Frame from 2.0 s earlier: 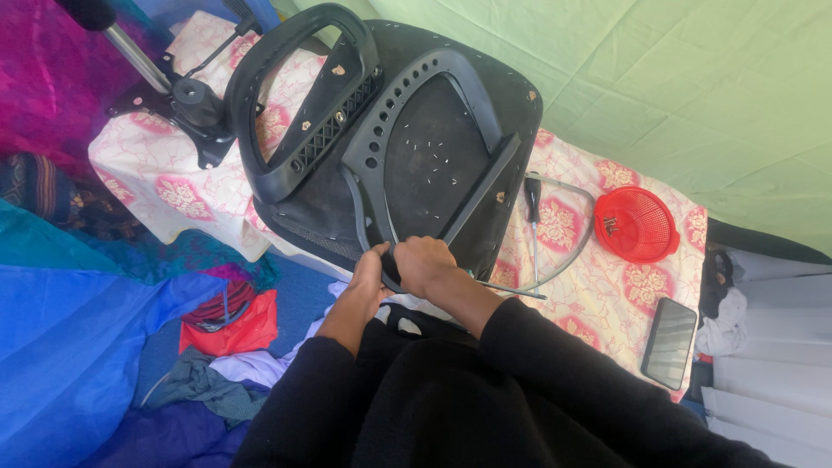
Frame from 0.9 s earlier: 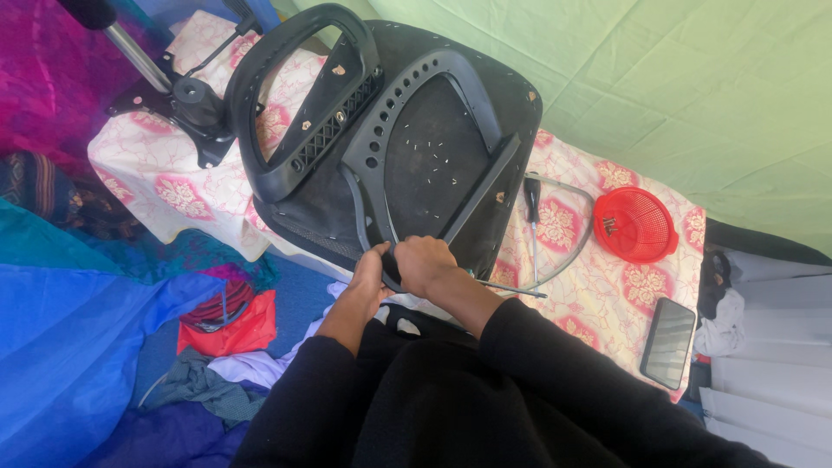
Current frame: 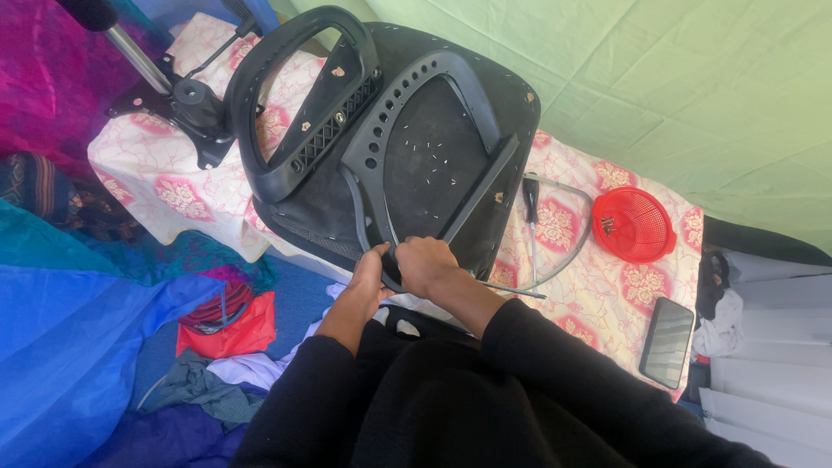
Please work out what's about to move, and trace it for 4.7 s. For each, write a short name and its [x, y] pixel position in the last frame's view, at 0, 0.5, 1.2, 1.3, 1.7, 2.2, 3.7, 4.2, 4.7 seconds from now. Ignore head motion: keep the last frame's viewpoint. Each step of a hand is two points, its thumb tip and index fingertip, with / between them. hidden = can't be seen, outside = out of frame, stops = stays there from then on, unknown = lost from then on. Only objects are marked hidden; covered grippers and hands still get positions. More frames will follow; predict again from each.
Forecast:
teal-handled screwdriver: [480, 282] [482, 283] [484, 282] [484, 282] [498, 289] [457, 248] [444, 243] stops
left hand: [385, 243]/[399, 253] [385, 242]/[400, 252] [385, 242]/[400, 252] [385, 242]/[400, 251] [384, 243]/[397, 252] [389, 248]/[397, 257] [400, 275]/[399, 272] stops
right hand: [408, 276]/[406, 267] [409, 275]/[407, 264] [411, 275]/[403, 264] [410, 275]/[402, 264] [407, 278]/[401, 270] [429, 221]/[416, 186] [440, 226]/[455, 206] [434, 227]/[450, 208] [435, 229]/[449, 209]

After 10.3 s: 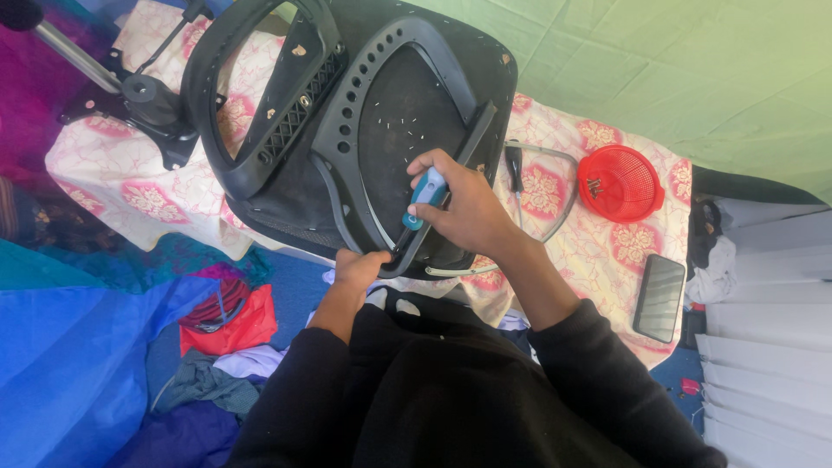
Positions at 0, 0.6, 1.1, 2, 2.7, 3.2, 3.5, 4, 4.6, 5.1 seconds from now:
teal-handled screwdriver: [413, 218] [410, 222] [410, 226] [400, 229] [391, 239] stops
right hand: [413, 213]/[414, 173] [409, 222]/[408, 184] [409, 228]/[404, 193] [405, 214]/[383, 191] [388, 235]/[376, 212] [389, 228]/[381, 211] [394, 228]/[382, 215] [392, 225]/[380, 212] [387, 228]/[377, 214] [386, 228]/[372, 216]

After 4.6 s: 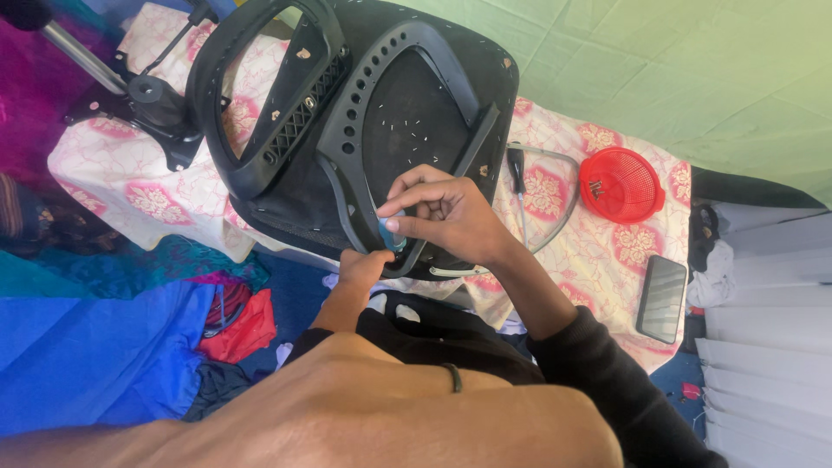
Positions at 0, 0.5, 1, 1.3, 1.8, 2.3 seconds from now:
left hand: [391, 255]/[387, 248] [391, 253]/[387, 249] [392, 255]/[389, 252] [392, 255]/[389, 249] [391, 257]/[374, 260] [375, 249]/[362, 252]

